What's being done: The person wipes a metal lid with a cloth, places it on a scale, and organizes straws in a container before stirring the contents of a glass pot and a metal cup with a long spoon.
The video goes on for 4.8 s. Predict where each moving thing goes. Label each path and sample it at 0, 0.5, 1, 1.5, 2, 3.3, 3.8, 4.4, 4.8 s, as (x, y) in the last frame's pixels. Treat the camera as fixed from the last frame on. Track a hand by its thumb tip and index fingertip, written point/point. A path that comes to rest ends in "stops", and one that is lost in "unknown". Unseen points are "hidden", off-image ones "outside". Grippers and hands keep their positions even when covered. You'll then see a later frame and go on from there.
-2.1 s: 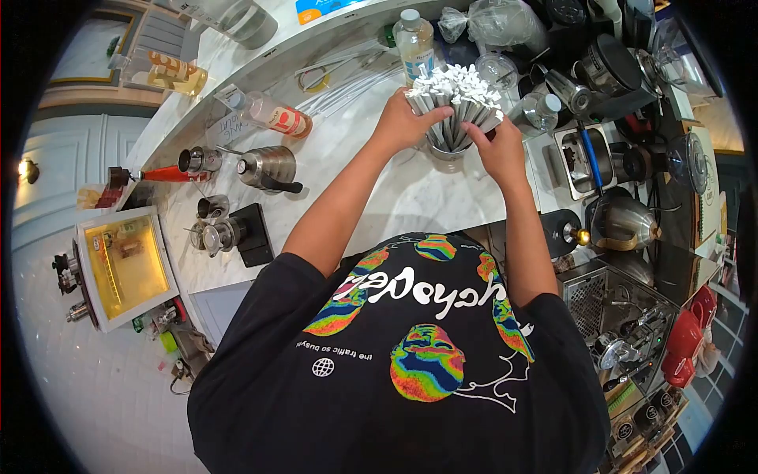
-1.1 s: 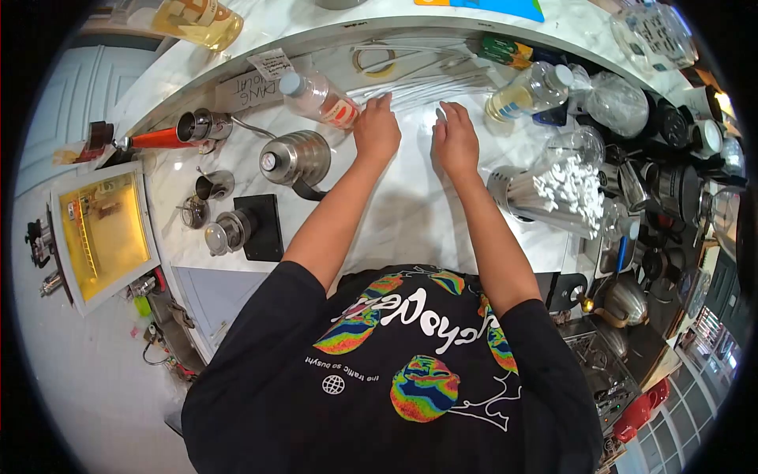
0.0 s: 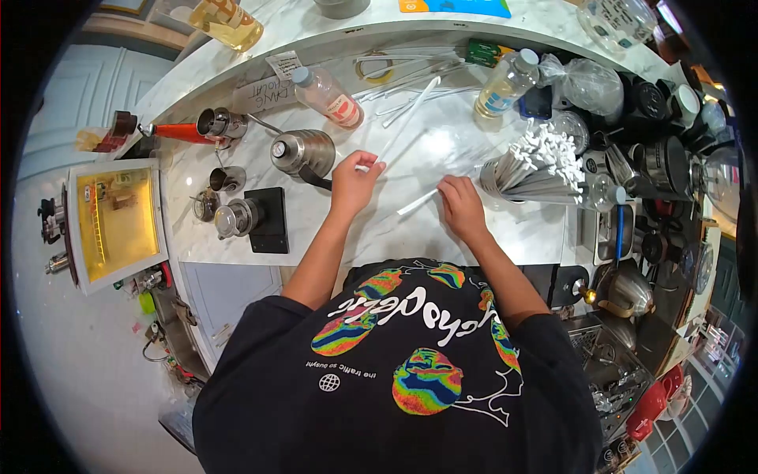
white paper-wrapped straw: (406, 121) (476, 174) (505, 169) (514, 164) hidden hidden hidden hidden hidden
white paper-wrapped straw: (431, 194) (576, 225) (553, 205) (550, 188) hidden hidden hidden hidden hidden
round metal lid: (226, 220) (226, 220) (226, 220) (226, 220) (226, 220) (226, 220) (229, 216) (257, 215) (307, 218)
left hand: (383, 166)/(375, 164) (465, 202)/(456, 193) (514, 191)/(505, 179) (516, 186)/(508, 172) (482, 207)/(470, 179) (224, 273)/(221, 264) (222, 266)/(221, 257) (223, 263)/(224, 254) (225, 261)/(225, 252)
right hand: (442, 197)/(439, 184) (562, 219)/(569, 215) (546, 208)/(554, 198) (538, 195)/(544, 195) (522, 213)/(527, 212) (240, 237)/(250, 230) (244, 225)/(252, 227) (280, 226)/(279, 225) (319, 228)/(328, 232)

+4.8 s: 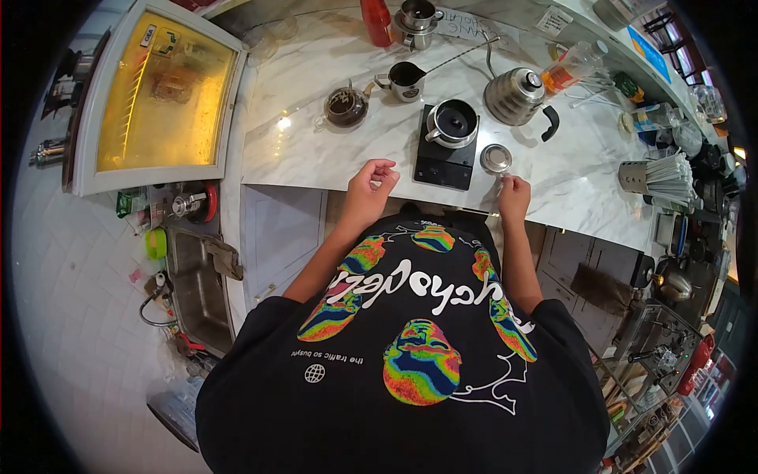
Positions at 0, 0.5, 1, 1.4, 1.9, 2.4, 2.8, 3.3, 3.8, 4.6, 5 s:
long twisted metal bar spoon: (455, 57) (455, 57) (455, 57) (455, 57) (449, 59) (483, 68) (498, 73) (548, 136) (536, 139) stops
left hand: (397, 176)/(393, 166) (426, 142)/(414, 127) (429, 132)/(426, 134) (419, 148)/(412, 141) (418, 171)/(408, 164) (426, 155)/(414, 144) (430, 145)/(415, 130) (432, 142)/(422, 132) (431, 138)/(425, 131) (434, 135)/(427, 132) (432, 131)/(425, 127)
right hand: (502, 174)/(501, 181) (505, 173)/(508, 180) (515, 169)/(515, 167) (510, 111)/(505, 105) (451, 49)/(444, 57) (497, 68)/(483, 70) (519, 75)/(502, 73) (569, 141)/(560, 136) (545, 147)/(541, 141) (539, 148)/(538, 143) (538, 145)/(536, 139)

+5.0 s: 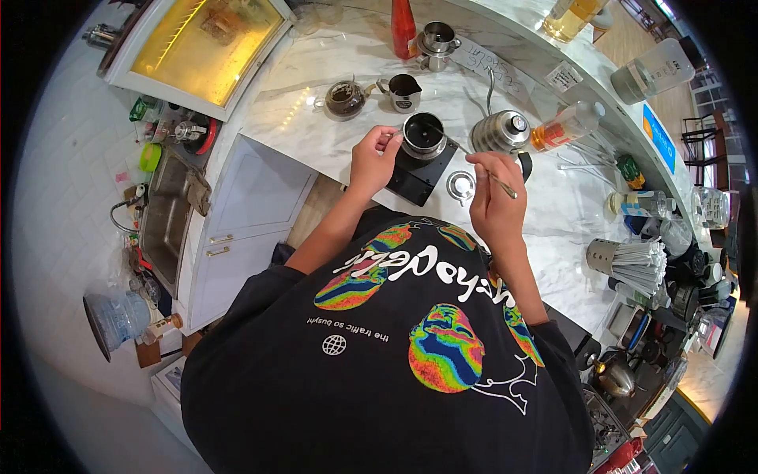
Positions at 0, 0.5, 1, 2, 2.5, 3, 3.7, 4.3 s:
left hand: (400, 138)/(396, 133) (400, 138)/(396, 133) (399, 139)/(395, 135) (410, 151)/(400, 156) (412, 152)/(400, 159) (409, 155)/(402, 153) stops

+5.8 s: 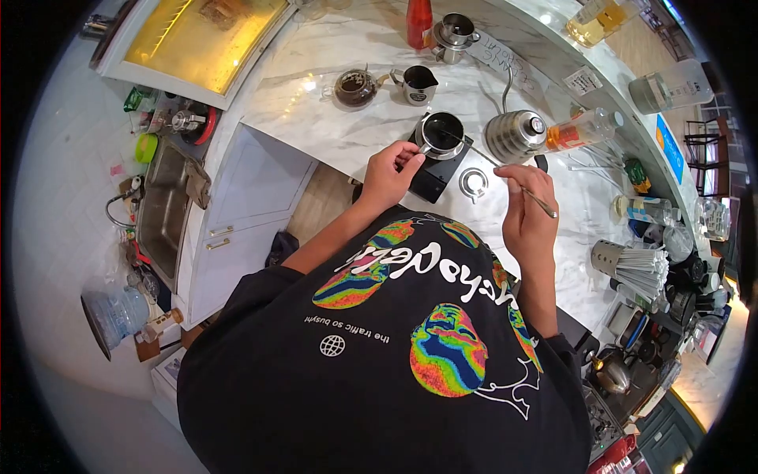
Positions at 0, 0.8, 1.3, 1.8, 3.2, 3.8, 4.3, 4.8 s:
long twisted metal bar spoon: (499, 168) (486, 106) (457, 81) (476, 86) stops
round glass pot: (355, 89) (355, 89) (355, 89) (356, 88) (328, 55) (324, 53) (325, 60) (348, 77)
short metal spoon: (364, 75) (364, 75) (364, 75) (364, 75) (378, 96) (380, 100) (394, 113) (425, 127)
left hand: (421, 158)/(418, 152) (349, 110)/(349, 105) (328, 104)/(324, 87) (337, 93)/(332, 99) (300, 73)/(288, 85) (295, 72)/(283, 83) (294, 80)/(283, 90) (317, 97)/(306, 111)
right hand: (514, 179)/(505, 172) (508, 109)/(499, 106) (467, 68)/(465, 73) (485, 68)/(485, 77) (324, 73)/(321, 57) (322, 67)/(317, 54) (341, 82)/(344, 73) (390, 102)/(394, 91)

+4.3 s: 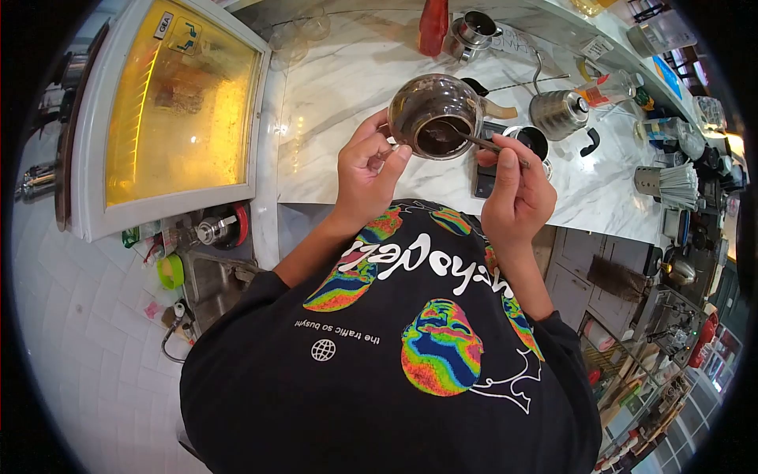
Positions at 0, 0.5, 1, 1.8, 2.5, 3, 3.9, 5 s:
round glass pot: (436, 116) (471, 132) (495, 126) (533, 135) (544, 126) (549, 123) (495, 113) (545, 138)
short metal spoon: (480, 141) (514, 147) (574, 146) (554, 154) (533, 154) (532, 150) (559, 139) (531, 160)
left hand: (406, 149)/(393, 165) (445, 163)/(432, 181) (469, 151)/(469, 167) (509, 167)/(501, 182) (522, 161)/(507, 176) (528, 156)/(514, 169) (476, 145)/(471, 164) (522, 172)/(509, 184)
right hand: (501, 151)/(495, 138) (563, 168)/(550, 150) (622, 171)/(611, 156) (630, 193)/(623, 172) (596, 167)/(596, 158) (596, 155)/(592, 146) (618, 151)/(608, 141) (598, 173)/(600, 166)

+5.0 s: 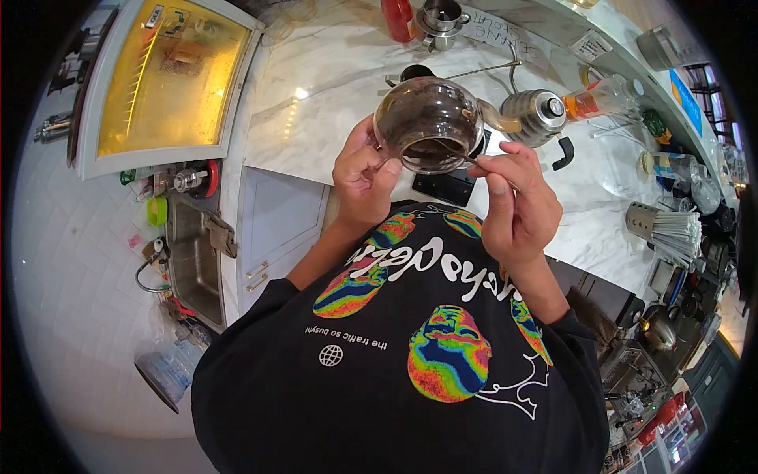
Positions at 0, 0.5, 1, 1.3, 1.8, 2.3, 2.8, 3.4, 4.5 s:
round glass pot: (429, 124) (431, 125) (442, 120) (439, 119) (410, 102) (415, 106) (428, 122) (433, 123) (411, 105)
short metal spoon: (467, 158) (463, 160) (478, 143) (487, 140) (516, 137) (518, 141) (468, 161) (457, 162) (520, 142)
left hand: (397, 161)/(385, 174) (397, 161)/(385, 173) (415, 152)/(405, 164) (415, 152)/(405, 162) (391, 134)/(383, 153) (394, 138)/(385, 156) (395, 162)/(387, 172) (394, 162)/(392, 173) (382, 137)/(384, 154)
right hand: (483, 171)/(480, 161) (479, 168)/(473, 157) (514, 143)/(497, 133) (530, 141)/(511, 132) (551, 148)/(542, 135) (546, 170)/(544, 157) (487, 183)/(490, 173) (476, 181)/(473, 167) (563, 160)/(547, 142)

